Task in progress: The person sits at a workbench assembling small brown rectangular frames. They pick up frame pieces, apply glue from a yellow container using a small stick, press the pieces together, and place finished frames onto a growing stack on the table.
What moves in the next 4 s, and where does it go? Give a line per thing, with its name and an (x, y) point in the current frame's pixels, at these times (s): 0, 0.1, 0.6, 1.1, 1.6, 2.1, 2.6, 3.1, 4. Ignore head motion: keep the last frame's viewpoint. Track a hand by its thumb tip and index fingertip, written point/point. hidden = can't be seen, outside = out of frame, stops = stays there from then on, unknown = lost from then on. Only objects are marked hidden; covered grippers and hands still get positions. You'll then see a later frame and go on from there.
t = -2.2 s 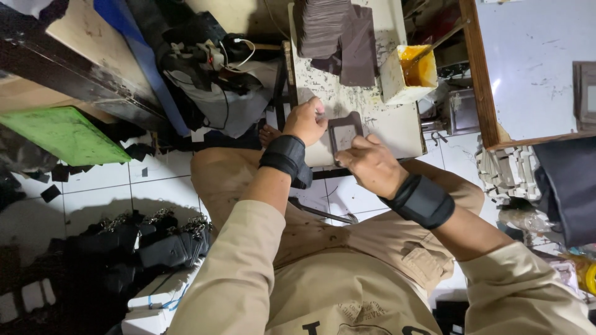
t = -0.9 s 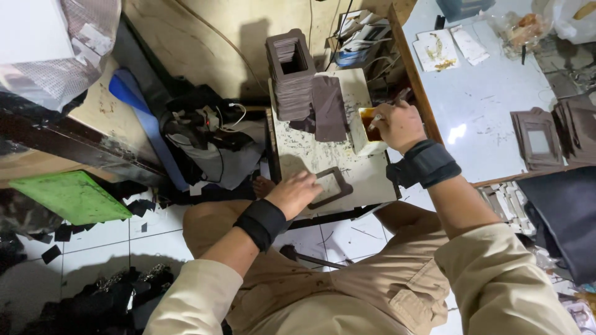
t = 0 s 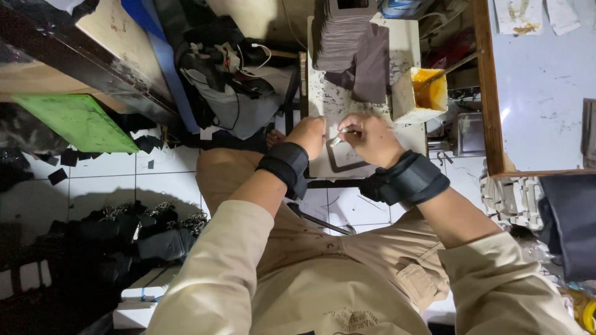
small white glue stick: (338, 138) (337, 138) (335, 139) (337, 148) (339, 164) (426, 94) (421, 83) (429, 87) (334, 125)
left hand: (327, 139)/(322, 135) (327, 140)/(322, 135) (327, 140)/(323, 135) (326, 140)/(322, 134) (324, 139)/(322, 132) (331, 137)/(337, 126) (357, 150)/(354, 161) (323, 133)/(322, 126) (319, 125)/(315, 120)
right hand: (340, 135)/(335, 127) (339, 133)/(334, 126) (337, 134)/(333, 127) (336, 151)/(335, 145) (338, 164)/(340, 164) (422, 100)/(426, 91) (422, 87)/(424, 77) (429, 85)/(429, 76) (337, 120)/(331, 112)

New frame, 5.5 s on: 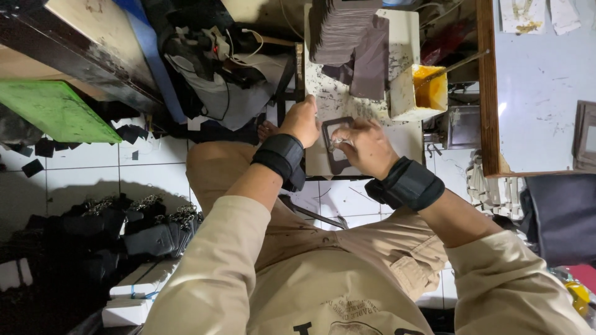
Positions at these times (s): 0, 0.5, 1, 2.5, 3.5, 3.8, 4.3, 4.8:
small white glue stick: (337, 143) (338, 163) (446, 82) (333, 123) (328, 131) (330, 140) (332, 150) (391, 125)
left hand: (320, 120)/(314, 112) (319, 121)/(313, 112) (347, 163)/(355, 140) (313, 124)/(312, 127) (310, 138)/(307, 132) (312, 137)/(308, 130) (310, 136)/(306, 129) (313, 129)/(313, 122)
right hand: (333, 145)/(334, 140) (346, 159)/(340, 160) (447, 80)/(449, 69) (336, 122)/(329, 114) (327, 134)/(328, 130) (325, 142)/(327, 136) (336, 148)/(332, 146) (393, 127)/(393, 118)

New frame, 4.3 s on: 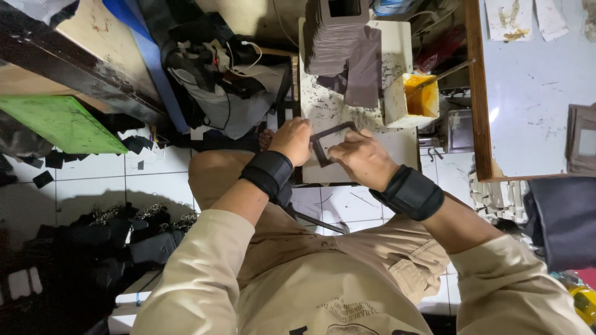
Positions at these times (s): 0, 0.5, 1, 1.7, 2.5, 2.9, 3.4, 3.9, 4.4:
brown rectangular frame: (335, 143) (341, 146) (345, 155) stops
small white glue stick: (332, 158) (389, 133) (458, 127) (518, 128) (506, 132) (499, 132) (501, 127) (508, 120) (515, 106)
left hand: (311, 144)/(307, 137) (314, 137)/(314, 131) (329, 117)/(343, 117) outside outside outside outside outside (436, 44)/outside
right hand: (336, 156)/(332, 155) (390, 136)/(390, 126) (461, 127)/(467, 117) (529, 136)/(529, 132) (513, 139)/(515, 132) (506, 139)/(506, 134) (506, 134)/(509, 128) (515, 127)/(517, 124) (524, 109)/(529, 108)

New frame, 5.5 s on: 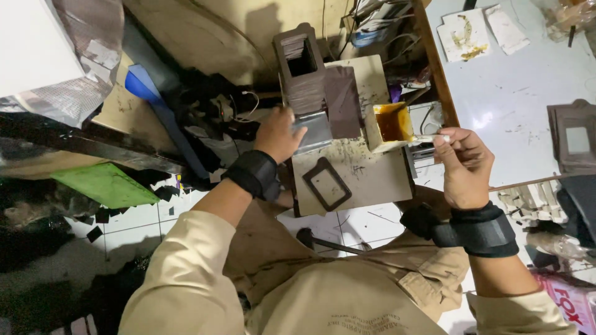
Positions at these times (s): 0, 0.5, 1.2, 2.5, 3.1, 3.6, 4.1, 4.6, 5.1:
small white glue stick: (427, 139) (420, 144) (413, 144) (412, 132) (410, 131) (409, 131) (408, 130) (408, 128) (388, 118)
clear plastic sheet: hidden hidden hidden hidden hidden hidden hidden (317, 132) (349, 145)
left hand: (306, 128)/(293, 123) (306, 194)/(308, 164) (311, 173)/(317, 159) (310, 139)/(302, 121) (306, 142)/(302, 121) (309, 141)/(296, 122) (309, 141)/(299, 122) (314, 134)/(306, 121) (329, 146)/(328, 125)
right hand: (437, 137)/(440, 134) (428, 142)/(432, 140) (418, 142)/(423, 137) (416, 131)/(419, 125) (414, 129)/(418, 124) (415, 128)/(419, 122) (413, 128)/(416, 122) (417, 125)/(421, 122) (376, 148)/(369, 145)

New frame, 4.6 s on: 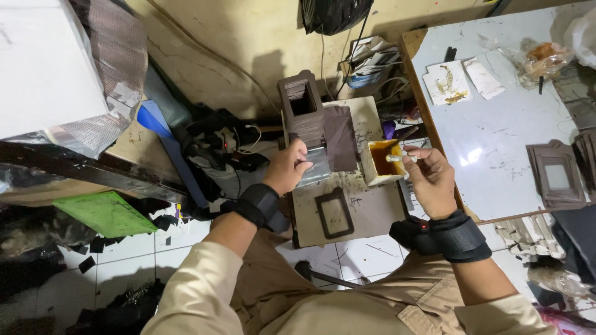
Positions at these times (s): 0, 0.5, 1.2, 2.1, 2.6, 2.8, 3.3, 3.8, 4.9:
small white glue stick: (399, 159) (379, 150) (371, 145) (367, 151) (365, 152) (364, 154) (379, 147) (370, 160) (385, 155)
clear plastic sheet: (315, 162) (345, 174) (357, 157) (354, 161) (354, 162) (356, 163) (381, 162) (362, 174) (337, 187)
left hand: (312, 164)/(305, 152) (327, 176)/(326, 156) (352, 172)/(352, 167) (348, 171)/(352, 169) (349, 174)/(350, 170) (343, 172)/(344, 169) (294, 161)/(295, 156) (351, 188)/(346, 187) (335, 188)/(340, 182)
right hand: (406, 157)/(409, 154) (369, 177)/(363, 175) (355, 178)/(354, 171) (351, 178)/(355, 172) (356, 177)/(353, 173) (358, 175)/(356, 172) (388, 161)/(384, 162) (370, 181)/(367, 177) (382, 152)/(385, 145)

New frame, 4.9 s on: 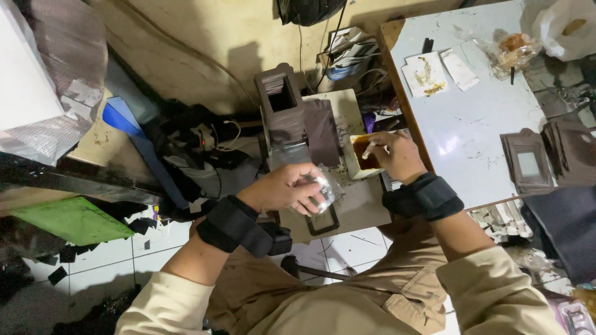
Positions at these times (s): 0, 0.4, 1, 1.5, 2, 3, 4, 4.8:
small white glue stick: (370, 150) (375, 161) (368, 170) (365, 173) (370, 185) (397, 156) (380, 204) (396, 194)
clear plastic sheet: (322, 187) (323, 190) (341, 200) (341, 197) (336, 188) (359, 170) stops
left hand: (320, 189)/(325, 181) (327, 191)/(332, 186) (341, 202)/(350, 197) (341, 201)/(352, 195) (335, 194)/(345, 187) (348, 170)/(350, 158) (344, 160)/(343, 145) (345, 165)/(345, 148)
right hand: (366, 147)/(369, 139) (375, 160)/(370, 154) (373, 173)/(370, 158) (368, 173)/(367, 159) (376, 190)/(375, 181) (399, 159)/(406, 149) (383, 206)/(381, 196) (399, 197)/(400, 186)

